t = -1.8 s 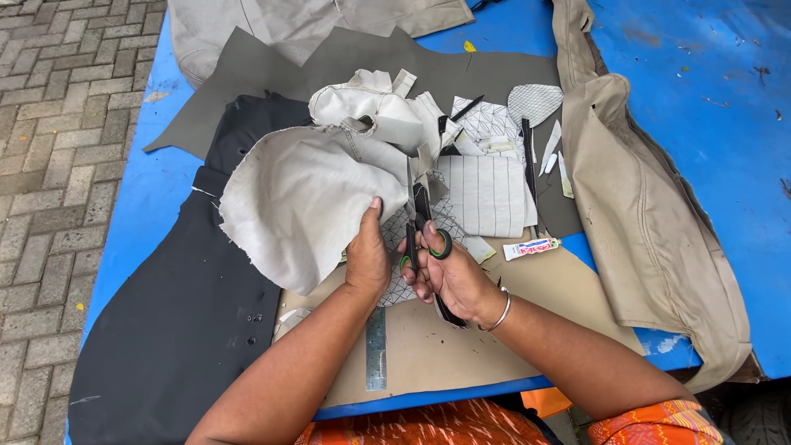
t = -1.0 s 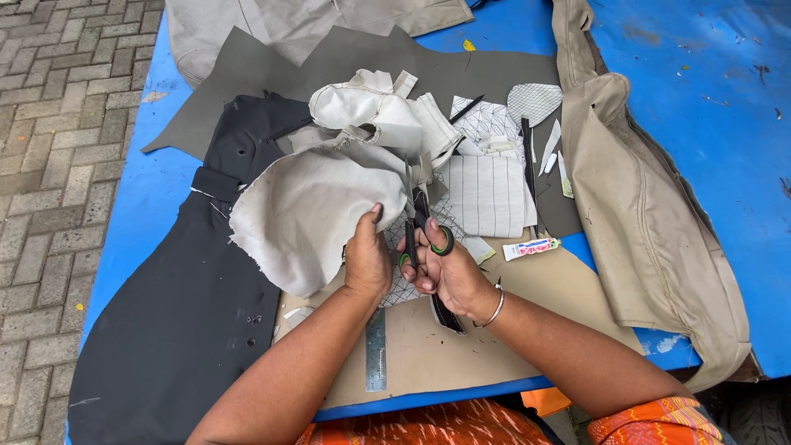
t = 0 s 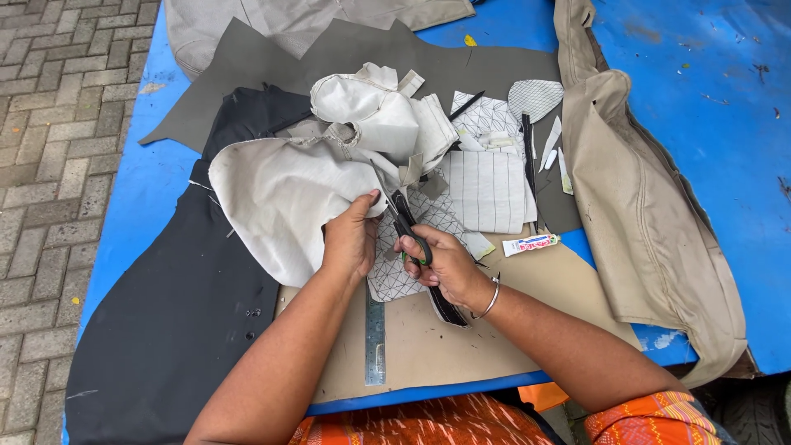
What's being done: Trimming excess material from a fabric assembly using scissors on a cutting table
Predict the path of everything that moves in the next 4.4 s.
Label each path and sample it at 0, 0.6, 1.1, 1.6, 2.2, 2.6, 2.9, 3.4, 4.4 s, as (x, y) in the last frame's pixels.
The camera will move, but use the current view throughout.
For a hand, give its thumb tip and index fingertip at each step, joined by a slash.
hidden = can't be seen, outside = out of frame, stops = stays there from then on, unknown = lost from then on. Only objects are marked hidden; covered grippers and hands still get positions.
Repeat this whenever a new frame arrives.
rounded off-white fabric panel: (292, 200) (303, 198) (304, 182) (281, 177) (283, 187) (291, 180) (291, 183) (284, 194) (293, 189)
left hand: (389, 193)/(374, 189) (395, 202)/(381, 196) (395, 208)/(381, 196) (373, 175)/(354, 188) (353, 178)/(345, 176) (350, 175)/(347, 171) (359, 176)/(348, 173) (351, 181)/(341, 176) (376, 185)/(360, 179)

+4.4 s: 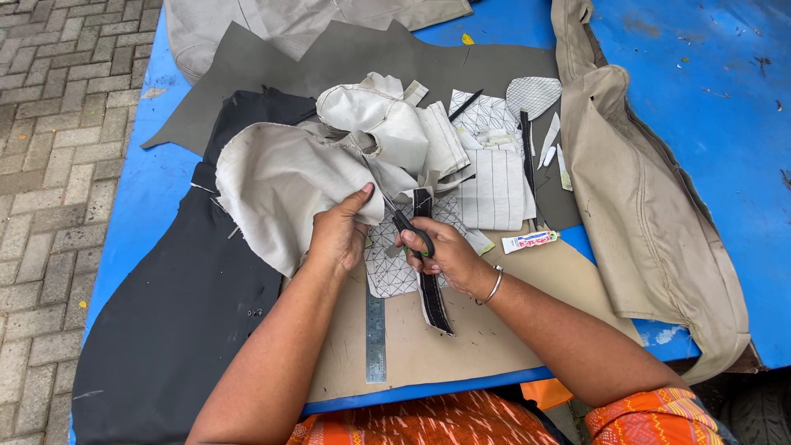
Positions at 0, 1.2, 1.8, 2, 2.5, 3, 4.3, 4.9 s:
black and green handled scissors: (398, 218) (397, 217) (396, 218) (390, 224) (393, 225) (463, 205) (431, 238) (431, 238)
rounded off-white fabric panel: (292, 189) (292, 189) (292, 178) (290, 176) (286, 188) (277, 177) (298, 179) (286, 179)
off-white and gray fabric assembly with black strip: (391, 127) (391, 127) (391, 127) (391, 127) (391, 127) (391, 127) (371, 132) (397, 137)
left hand: (374, 184)/(358, 178) (363, 179)/(356, 182) (368, 188)/(356, 183) (365, 187)/(354, 183) (341, 165)/(338, 171) (334, 161)/(328, 166) (342, 160)/(346, 163) (326, 165)/(332, 160)
right hand: (401, 231)/(398, 238) (398, 231)/(398, 235) (400, 231)/(397, 236) (399, 237)/(391, 241) (402, 237)/(396, 247) (463, 256)/(456, 236) (362, 137)/(363, 143) (448, 161)/(452, 154)

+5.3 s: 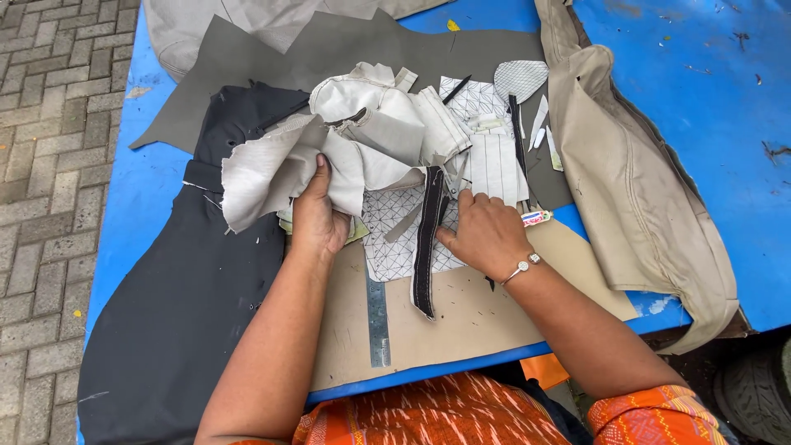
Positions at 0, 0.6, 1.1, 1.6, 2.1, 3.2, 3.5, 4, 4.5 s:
black and green handled scissors: (447, 212) (467, 199) (493, 184) (416, 231) (377, 193) (378, 185) (378, 188) (380, 181) (381, 181)
rounded off-white fabric panel: (284, 169) (283, 155) (283, 154) (285, 153) (286, 155) (292, 160) (286, 162) (295, 163) (297, 161)
left hand: (322, 154)/(327, 148) (336, 158)/(332, 151) (335, 155)/(331, 151) (336, 154)/(334, 150) (350, 162)/(340, 157) (360, 173)/(346, 166) (358, 172)/(344, 166) (362, 180)/(350, 171) (366, 183)/(355, 172)
right hand: (441, 230)/(469, 207) (480, 222)/(483, 202) (516, 204)/(504, 174) (430, 250)/(408, 241) (382, 200)/(370, 211) (376, 197)/(370, 205) (373, 202)/(370, 204) (377, 194)/(372, 197) (378, 193)/(375, 196)

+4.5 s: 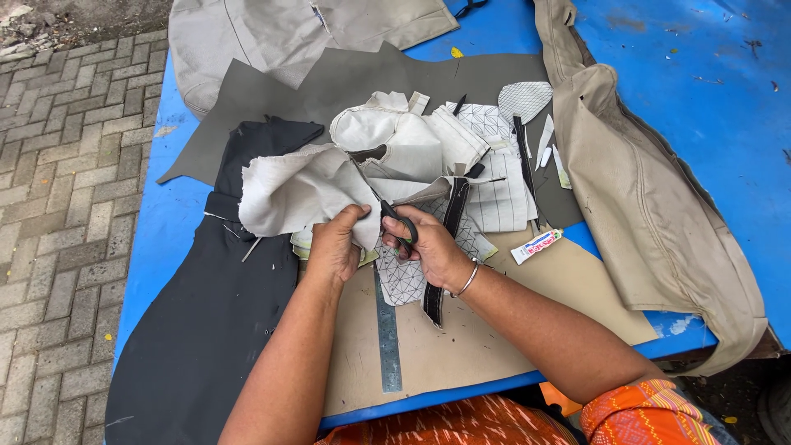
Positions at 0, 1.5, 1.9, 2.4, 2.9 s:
black and green handled scissors: (386, 208) (392, 199) (394, 196) (466, 130) (478, 133)
rounded off-white fabric panel: (307, 192) (319, 192) (325, 194) (335, 201) (326, 183)
off-white and gray fabric assembly with black strip: (405, 146) (405, 146) (405, 146) (427, 124) (439, 114)
left hand: (373, 209)/(362, 199) (389, 221)/(368, 191) (391, 226)/(373, 191) (387, 241)/(374, 194) (375, 220)/(358, 231)
right hand: (383, 219)/(381, 222) (394, 210)/(392, 214) (395, 208)/(394, 208) (448, 142)/(449, 150) (489, 162)/(489, 124)

